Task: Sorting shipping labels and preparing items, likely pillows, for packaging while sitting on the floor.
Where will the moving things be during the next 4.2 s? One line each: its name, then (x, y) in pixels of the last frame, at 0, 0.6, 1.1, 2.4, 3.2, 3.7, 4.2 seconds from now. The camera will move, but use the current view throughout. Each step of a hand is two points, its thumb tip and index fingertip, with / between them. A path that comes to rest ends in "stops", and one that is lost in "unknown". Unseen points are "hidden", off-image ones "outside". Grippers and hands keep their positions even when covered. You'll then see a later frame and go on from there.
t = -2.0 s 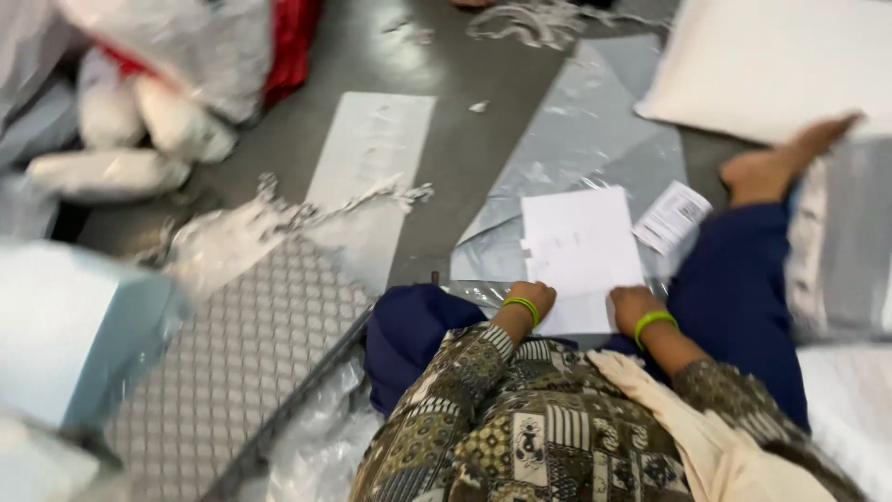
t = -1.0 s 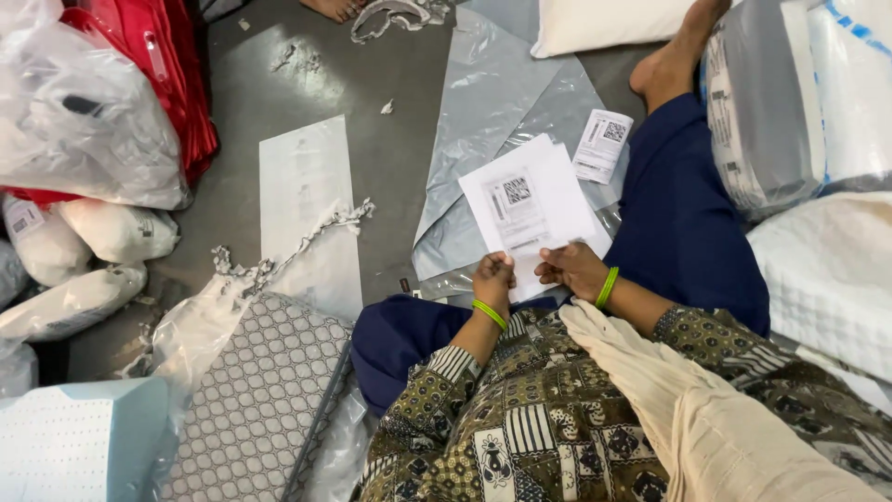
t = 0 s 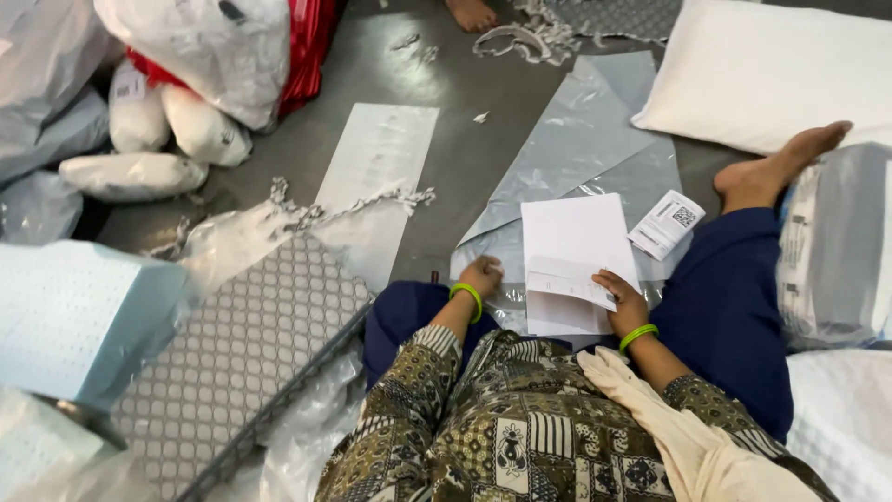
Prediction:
white shipping label sheet: (569, 283) (562, 287) (557, 295) (559, 286) (561, 266) stops
left hand: (501, 269)/(498, 261) (524, 280)/(513, 269) (526, 274)/(513, 256) (524, 282)/(509, 257) (517, 304)/(538, 277) (533, 274)/(523, 271) (533, 270)/(524, 247)
right hand: (605, 294)/(593, 276) (599, 302)/(584, 279) (594, 302)/(582, 288) (601, 297)/(597, 289) (604, 290)/(598, 284) (600, 278)/(608, 283) (598, 279)/(610, 286)

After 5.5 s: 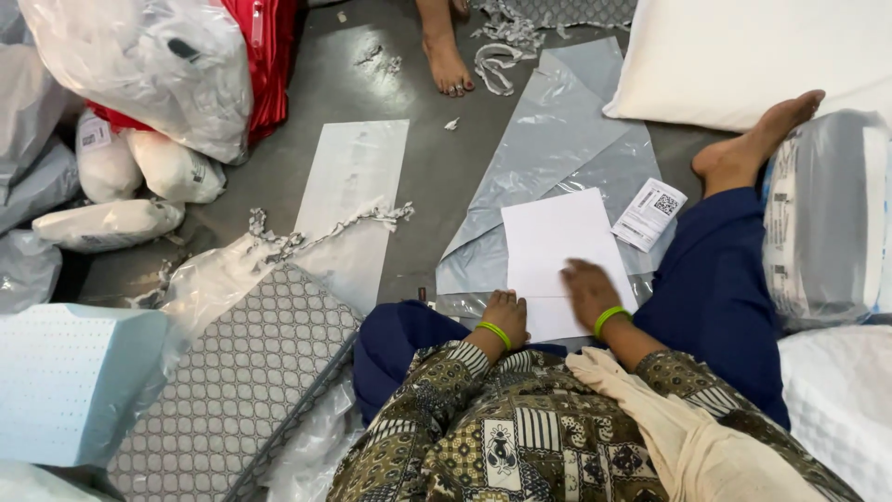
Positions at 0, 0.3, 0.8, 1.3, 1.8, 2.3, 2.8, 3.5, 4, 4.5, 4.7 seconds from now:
white shipping label sheet: (546, 279) (549, 285) (546, 286) (542, 291) (540, 294) (545, 287) (614, 251) (650, 233) stops
white shipping label sheet: hidden hidden hidden hidden hidden hidden (553, 279) (553, 256) (540, 252) (542, 256) (543, 248)
left hand: (528, 334)/(519, 298) (519, 312)/(518, 300) (521, 302)/(521, 292) (524, 309)/(520, 288) (524, 312)/(518, 284) (514, 295)/(519, 286) (492, 299)/(489, 280) (535, 345)/(542, 316) (526, 319)/(530, 310) (527, 316)/(528, 308) (526, 310)/(526, 305)
right hand: (562, 286)/(564, 273) (547, 332)/(538, 301) (589, 323)/(585, 306) (573, 321)/(575, 289) (552, 326)/(568, 279) (568, 293)/(571, 273) (624, 285)/(622, 282) (603, 303)/(609, 288) (593, 302)/(595, 292) (600, 293)/(598, 285) (601, 293)/(598, 286)

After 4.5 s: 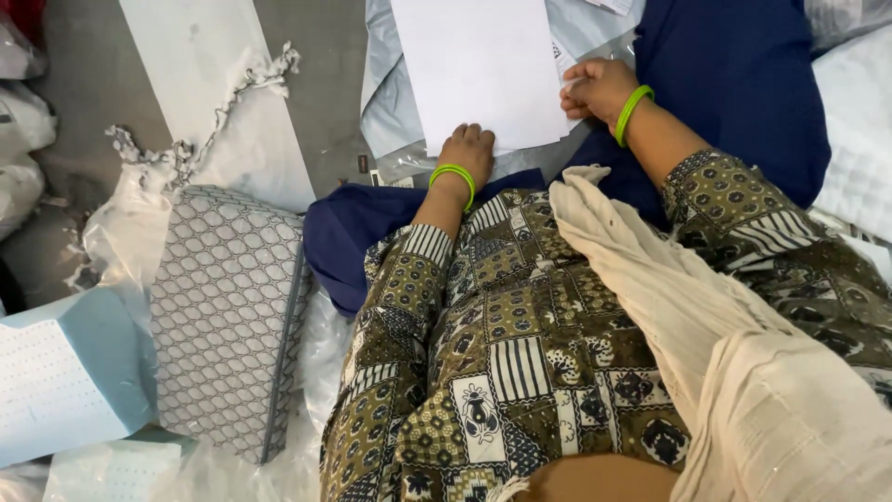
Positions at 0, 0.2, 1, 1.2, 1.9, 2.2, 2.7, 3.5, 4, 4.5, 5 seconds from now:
white shipping label sheet: (481, 67) (479, 55) (491, 73) (498, 87) (490, 79) (499, 89) (494, 82) (512, 40) (499, 66) (485, 65) (480, 59)
left hand: (487, 152)/(486, 142) (482, 146)/(482, 139) (450, 148)/(445, 132) (445, 142)/(434, 124) (442, 132)/(437, 131) (448, 133)/(438, 136) (461, 151)/(453, 135) (482, 122)/(485, 103) (460, 135)/(459, 128) (455, 125)/(429, 114) (443, 118)/(408, 102)
right hand: (568, 88)/(565, 77) (570, 88)/(565, 78) (556, 109)/(561, 101) (562, 90)/(562, 90) (557, 102)/(567, 95) (558, 103)/(573, 105) (565, 105)/(572, 97) (595, 89)/(589, 83) (574, 90)/(588, 79) (555, 60)/(561, 30) (541, 42)/(555, 2)

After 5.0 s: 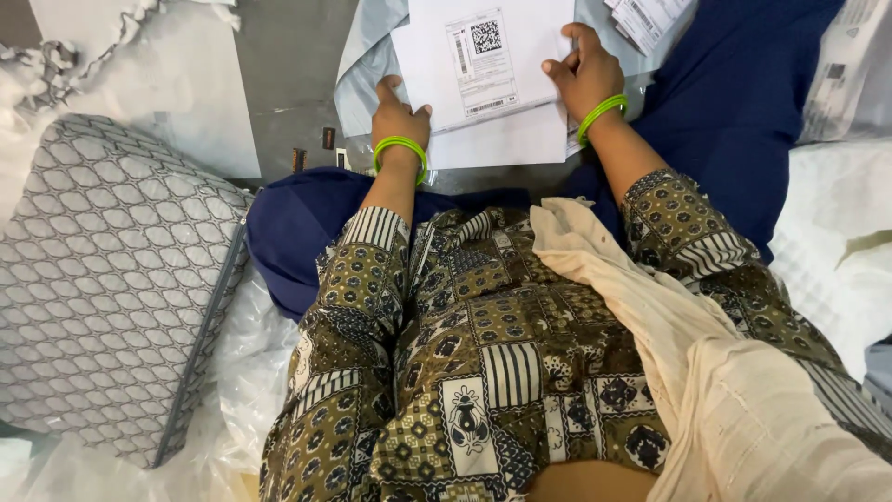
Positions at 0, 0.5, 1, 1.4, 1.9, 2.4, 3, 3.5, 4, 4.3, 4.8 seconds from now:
white shipping label sheet: (485, 63) (482, 63) (490, 60) (489, 61) (503, 66) (488, 78) (498, 74) (498, 76) (500, 68) (499, 42) (516, 43)
left hand: (429, 111)/(395, 82) (426, 101)/(414, 69) (433, 108)/(429, 68) (435, 115)/(434, 113) (463, 116)/(466, 91) (489, 159)/(474, 121) (464, 113)/(450, 85) (459, 113)/(463, 98) (464, 117)/(460, 113) (468, 116)/(467, 111) (477, 105)/(478, 102)
right hand: (545, 65)/(567, 31) (545, 61)/(559, 33) (478, 180)/(460, 134) (551, 145)/(574, 93) (525, 132)/(540, 73) (537, 134)/(517, 114) (556, 84)/(571, 50) (554, 100)/(549, 70) (526, 162)/(527, 113) (572, 118)/(587, 86) (547, 107)/(545, 110)

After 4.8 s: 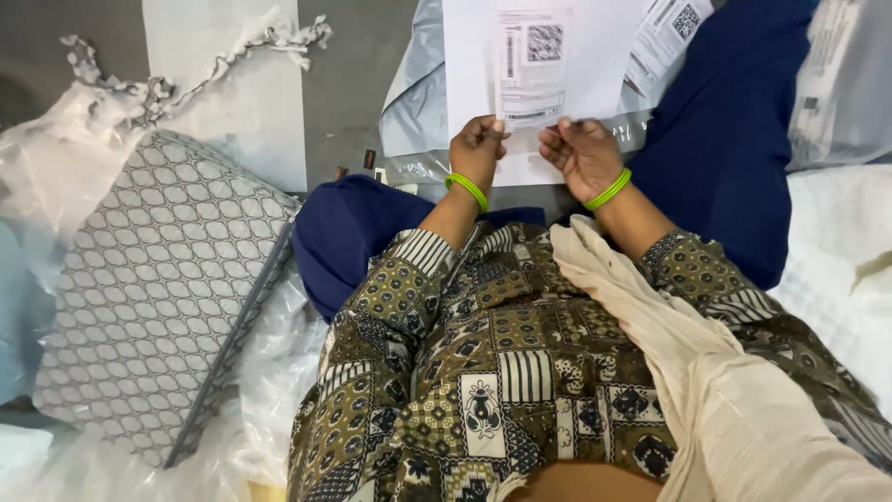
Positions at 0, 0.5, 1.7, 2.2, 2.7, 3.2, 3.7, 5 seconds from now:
white shipping label sheet: (537, 67) (522, 113) (515, 106) (528, 92) (536, 133) (541, 137) (559, 175) (664, 49)
left hand: (500, 122)/(501, 121) (480, 146)/(475, 102) (481, 135)/(456, 97) (468, 147)/(477, 137) (466, 182)/(463, 154) (466, 157)/(465, 158) (503, 186)/(505, 164) (485, 181)/(492, 143)
right hand: (565, 123)/(563, 126) (569, 131)/(552, 120) (563, 115)/(574, 120) (534, 151)/(529, 130) (513, 213)/(509, 166) (546, 172)/(554, 131) (533, 178)/(529, 174) (595, 132)/(600, 120)

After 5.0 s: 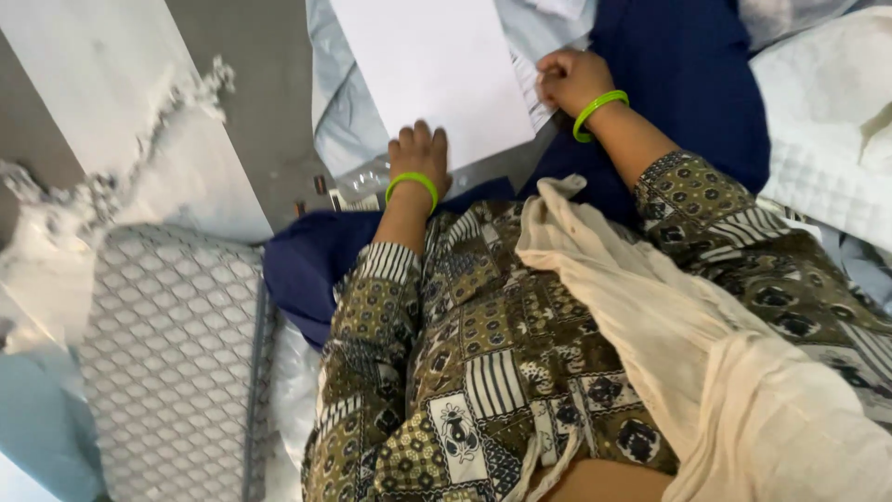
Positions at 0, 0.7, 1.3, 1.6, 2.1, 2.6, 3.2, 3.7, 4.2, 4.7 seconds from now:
white shipping label sheet: (439, 77) (441, 73) (434, 84) (448, 111) (427, 92) (428, 81) (430, 79) (427, 92) (450, 102) (436, 76)
left hand: (444, 172)/(438, 133) (439, 163)/(439, 160) (425, 163)/(418, 162) (412, 150)/(371, 119) (424, 142)/(432, 102) (472, 168)/(458, 110) (474, 173)/(455, 112) (433, 192)/(419, 166) (432, 163)/(433, 167) (431, 144)/(428, 147)
right hand: (542, 81)/(544, 66) (531, 107)/(526, 96) (522, 126)/(521, 118) (515, 100)/(522, 83) (480, 55)/(496, 41) (482, 36)/(501, 25) (480, 32)/(498, 23) (450, 73)/(448, 64) (505, 190)/(485, 144) (527, 136)/(530, 95)

